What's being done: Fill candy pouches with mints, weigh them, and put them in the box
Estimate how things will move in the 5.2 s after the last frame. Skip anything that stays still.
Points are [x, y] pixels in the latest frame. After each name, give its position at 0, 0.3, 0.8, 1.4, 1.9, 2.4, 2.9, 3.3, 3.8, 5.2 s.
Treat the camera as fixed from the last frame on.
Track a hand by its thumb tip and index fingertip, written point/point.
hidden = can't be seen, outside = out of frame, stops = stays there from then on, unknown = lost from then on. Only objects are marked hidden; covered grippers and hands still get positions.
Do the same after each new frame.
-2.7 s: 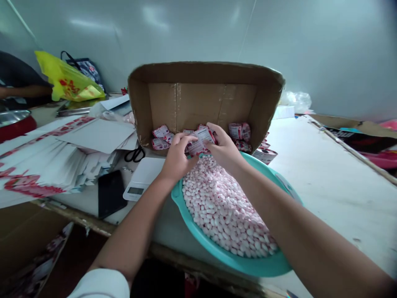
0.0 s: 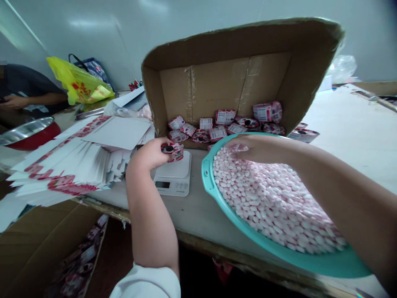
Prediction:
pink candy pouch: [173, 151] [172, 162] [171, 160] [171, 160] [171, 160] [200, 128] [230, 141] [227, 140] [224, 135] [225, 142]
left hand: [173, 157]/[175, 149] [182, 154]/[176, 142] [157, 117]/[157, 120] [144, 116]/[147, 124] [169, 140]/[161, 137] [199, 134]/[198, 118] [227, 145]/[227, 132] [221, 148]/[223, 128] [215, 146]/[223, 127] [215, 147]/[221, 128]
right hand: [234, 154]/[226, 151] [233, 154]/[226, 152] [233, 161]/[225, 150] [237, 169]/[235, 159] [239, 169]/[240, 163] [234, 128]/[226, 138] [228, 132]/[227, 129] [229, 134]/[228, 127] [233, 135]/[225, 125] [228, 136]/[221, 129]

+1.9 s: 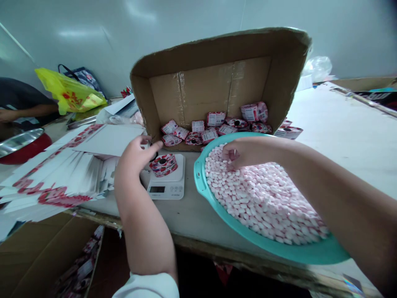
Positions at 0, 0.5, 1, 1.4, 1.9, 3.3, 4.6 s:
pink candy pouch: [163, 165] [188, 132] [217, 143] [215, 142] [213, 137] [214, 143] hidden
left hand: [160, 146]/[153, 143] [188, 137]/[187, 122] [216, 147]/[215, 134] [211, 150]/[212, 130] [206, 148]/[212, 130] [205, 149]/[210, 130] [175, 168]/[181, 164]
right hand: [229, 169]/[230, 163] [221, 130]/[216, 140] [216, 134]/[215, 132] [218, 136]/[216, 130] [220, 137]/[213, 128] [216, 138]/[210, 132] [210, 150]/[207, 149]

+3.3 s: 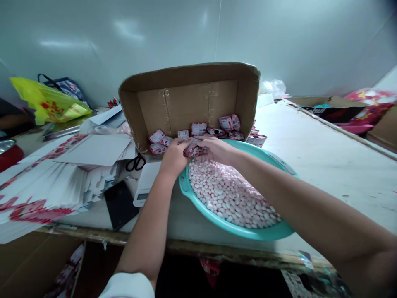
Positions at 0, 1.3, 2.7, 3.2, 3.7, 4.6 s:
pink candy pouch: [195, 150] hidden [155, 167] stops
left hand: [189, 155]/[192, 139] [159, 170]/[165, 168] outside [183, 200]/[185, 188] [125, 167]/[115, 165] [128, 169]/[126, 165]
right hand: [196, 145]/[191, 140] [192, 156]/[190, 155] [199, 166]/[195, 165] [202, 170]/[203, 169] [203, 164]/[200, 164] [155, 156]/[150, 158]

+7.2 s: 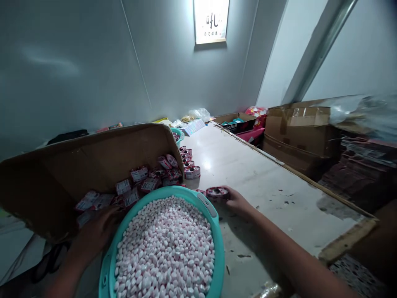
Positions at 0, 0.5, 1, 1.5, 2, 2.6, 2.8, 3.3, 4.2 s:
pink candy pouch: [217, 194] [201, 180] [198, 177] stops
pink candy pouch: hidden [132, 196] [67, 259] [84, 277] [130, 249] [107, 243] [128, 230] [136, 228] [143, 240]
left hand: [114, 216]/[118, 206] [134, 206]/[133, 193] [73, 260]/[66, 250] [91, 289]/[86, 265] [133, 255]/[138, 232] [97, 249]/[103, 228] [122, 236]/[123, 209] [141, 239]/[128, 224] [143, 250]/[146, 232]
right hand: [216, 200]/[215, 190] [198, 183]/[200, 177] [195, 190]/[199, 185] [169, 211]/[171, 192] [162, 289]/[161, 238] outside/[161, 248] outside/[158, 239] [168, 293]/[160, 241] unknown

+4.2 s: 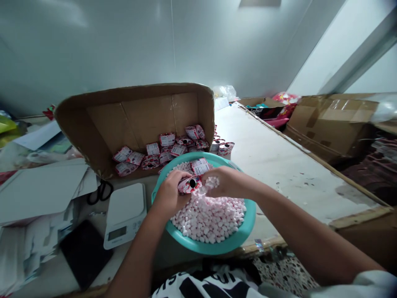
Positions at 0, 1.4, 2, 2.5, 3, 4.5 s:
handful of mints: hidden hidden [213, 193] [194, 179] hidden [212, 179]
left hand: [189, 192]/[192, 179] [187, 186]/[185, 175] [186, 185]/[184, 174] [186, 190]/[188, 178] stops

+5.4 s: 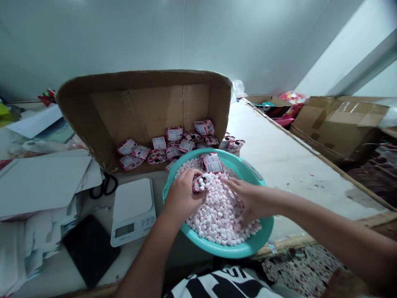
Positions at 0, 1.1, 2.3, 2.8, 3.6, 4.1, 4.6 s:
pink candy pouch: [200, 183] [200, 183] [203, 180] [207, 182] [180, 173] [119, 192] [132, 194]
left hand: [202, 190]/[203, 177] [200, 189]/[203, 177] [202, 184]/[205, 173] [201, 187]/[209, 173] [184, 176]/[170, 164] [129, 189]/[113, 180] [224, 170]/[222, 149]
right hand: [239, 226]/[220, 177] [218, 182]/[215, 179] [224, 191]/[212, 182] [221, 188]/[210, 184] [228, 182]/[223, 169] [210, 205]/[204, 190] [219, 208]/[213, 202]

